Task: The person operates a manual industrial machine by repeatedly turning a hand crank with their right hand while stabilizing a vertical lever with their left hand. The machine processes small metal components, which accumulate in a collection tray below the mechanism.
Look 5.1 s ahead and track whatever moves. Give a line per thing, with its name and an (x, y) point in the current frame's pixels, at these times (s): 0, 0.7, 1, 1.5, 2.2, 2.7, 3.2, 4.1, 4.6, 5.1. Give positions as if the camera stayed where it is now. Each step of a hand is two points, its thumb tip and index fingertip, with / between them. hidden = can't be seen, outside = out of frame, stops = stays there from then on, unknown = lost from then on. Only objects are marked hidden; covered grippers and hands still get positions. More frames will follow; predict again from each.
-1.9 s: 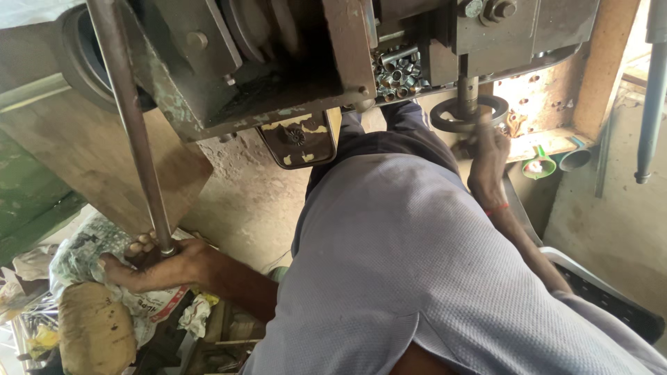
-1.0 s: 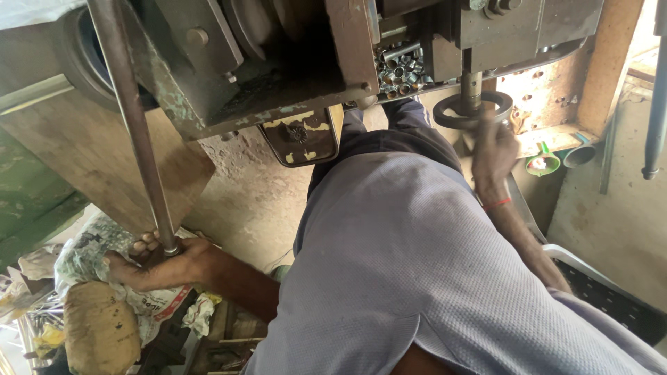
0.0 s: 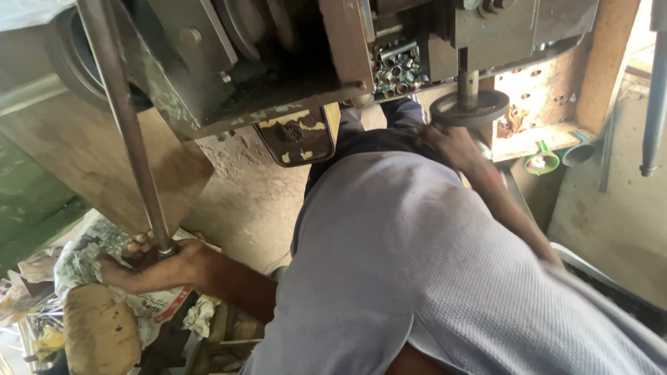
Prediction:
left hand: (99, 268)/(100, 251) (107, 266)/(109, 250) (106, 264)/(113, 251) (109, 263)/(122, 253) (115, 269)/(110, 247) (101, 264)/(106, 251) (106, 262)/(108, 250) (104, 259)/(110, 247) (118, 270)/(113, 248) (102, 264)/(103, 248)
right hand: (433, 129)/(434, 125) (524, 100)/(487, 107) (540, 100)/(501, 125) (448, 122)/(447, 134) (462, 112)/(460, 107) (459, 113)/(469, 112) (530, 99)/(488, 110) (444, 106)/(449, 110) (451, 110)/(458, 106) (485, 112)/(481, 98)

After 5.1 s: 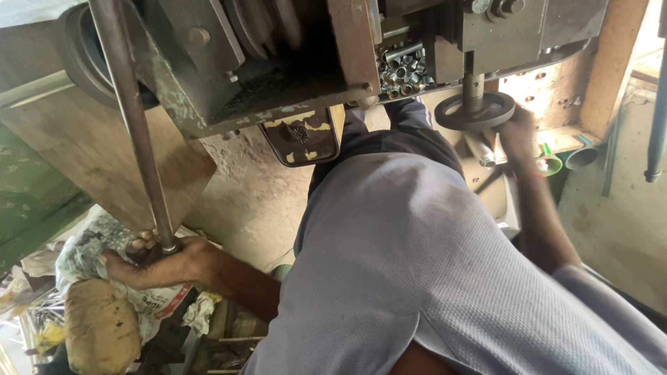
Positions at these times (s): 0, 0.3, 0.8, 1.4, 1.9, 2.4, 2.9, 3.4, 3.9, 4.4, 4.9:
left hand: (104, 262)/(104, 245) (103, 258)/(117, 249) (104, 260)/(109, 246) (106, 265)/(104, 244) (116, 267)/(111, 244) (104, 262)/(110, 248) (108, 260)/(103, 246) (106, 259)/(114, 246) (105, 258)/(112, 246) (123, 261)/(117, 242) (104, 260)/(116, 249)
right hand: (488, 115)/(484, 101) (485, 115)/(466, 128) (543, 104)/(506, 129) (431, 118)/(433, 116) (448, 127)/(443, 108) (485, 121)/(482, 112) (523, 105)/(489, 102) (548, 98)/(507, 126) (476, 112)/(477, 120) (470, 120)/(473, 112) (462, 112)/(462, 105)

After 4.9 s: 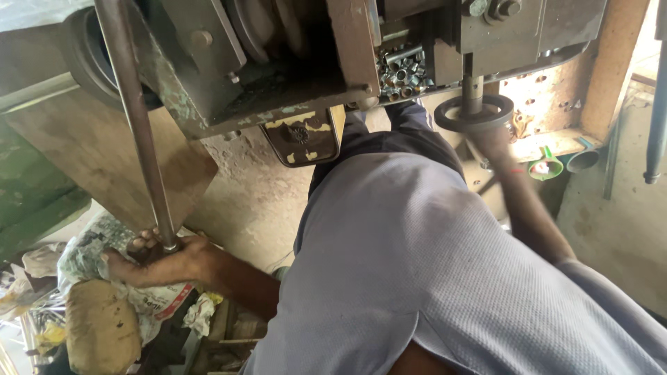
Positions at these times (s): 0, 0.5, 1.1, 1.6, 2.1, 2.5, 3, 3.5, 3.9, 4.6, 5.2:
left hand: (105, 259)/(118, 248) (108, 261)/(118, 249) (112, 260)/(114, 244) (107, 259)/(105, 241) (117, 266)/(111, 246) (103, 257)/(112, 245) (109, 258)/(116, 244) (113, 261)/(112, 246) (108, 259)/(103, 243) (107, 261)/(107, 243) (106, 258)/(112, 245)
right hand: (463, 112)/(462, 105) (533, 104)/(495, 119) (541, 104)/(499, 127) (500, 122)/(488, 131) (449, 117)/(445, 117) (455, 115)/(460, 107) (537, 102)/(494, 112) (551, 98)/(510, 130) (437, 112)/(442, 122) (444, 118)/(447, 114) (461, 130)/(462, 138)

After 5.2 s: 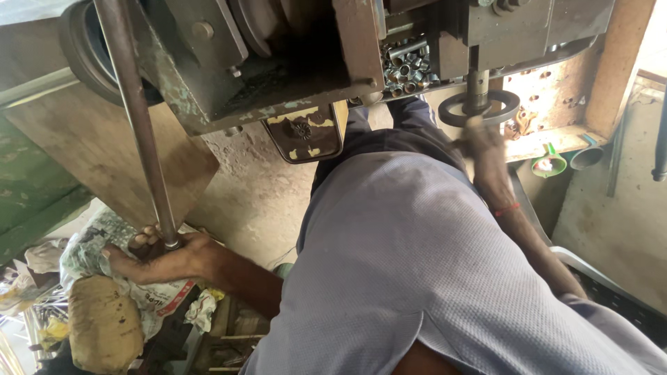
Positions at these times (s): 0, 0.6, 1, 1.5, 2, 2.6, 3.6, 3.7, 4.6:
right hand: (462, 128)/(463, 137) (548, 101)/(506, 127) (543, 97)/(501, 129) (496, 129)/(482, 128) (448, 113)/(453, 111) (491, 111)/(466, 126) (445, 120)/(446, 128) (443, 114)/(443, 116) (464, 135)/(470, 113)

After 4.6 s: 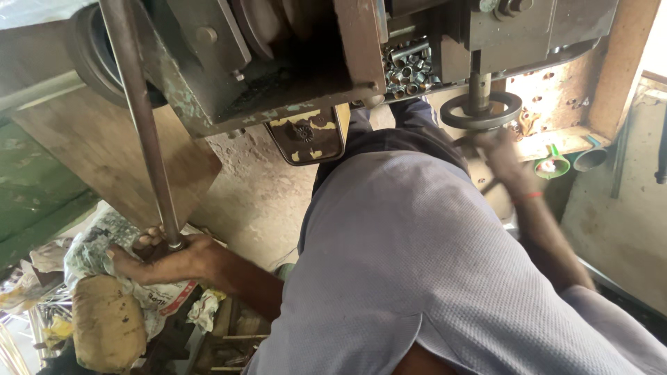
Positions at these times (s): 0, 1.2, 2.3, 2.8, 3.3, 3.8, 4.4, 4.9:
left hand: (107, 254)/(124, 246) (117, 259)/(117, 244) (112, 257)/(108, 239) (110, 253)/(126, 246) (117, 254)/(119, 241) (118, 252)/(127, 244) (112, 260)/(109, 240) (108, 260)/(107, 240)
right hand: (466, 136)/(472, 114) (545, 101)/(502, 129) (433, 129)/(436, 135) (475, 116)/(463, 134) (554, 101)/(512, 128) (498, 116)/(473, 129) (435, 131)/(445, 127) (477, 134)/(470, 125)

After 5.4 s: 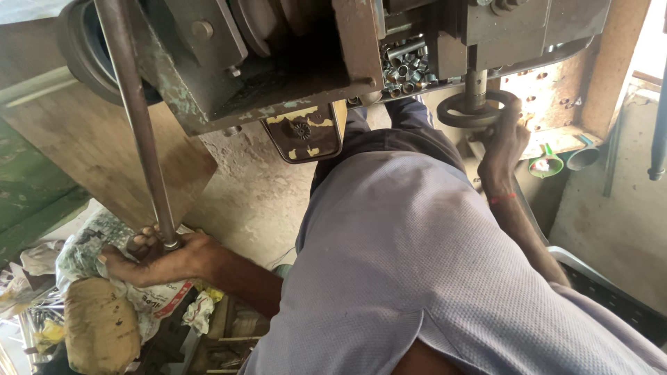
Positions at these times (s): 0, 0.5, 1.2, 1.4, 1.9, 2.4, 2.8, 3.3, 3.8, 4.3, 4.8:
right hand: (517, 105)/(484, 112) (547, 103)/(506, 129) (497, 124)/(488, 129) (434, 130)/(438, 142) (475, 136)/(473, 125) (509, 107)/(484, 120) (548, 101)/(508, 127) (521, 106)/(492, 125) (478, 133)/(469, 141) (440, 126)/(434, 124) (464, 122)/(453, 132)

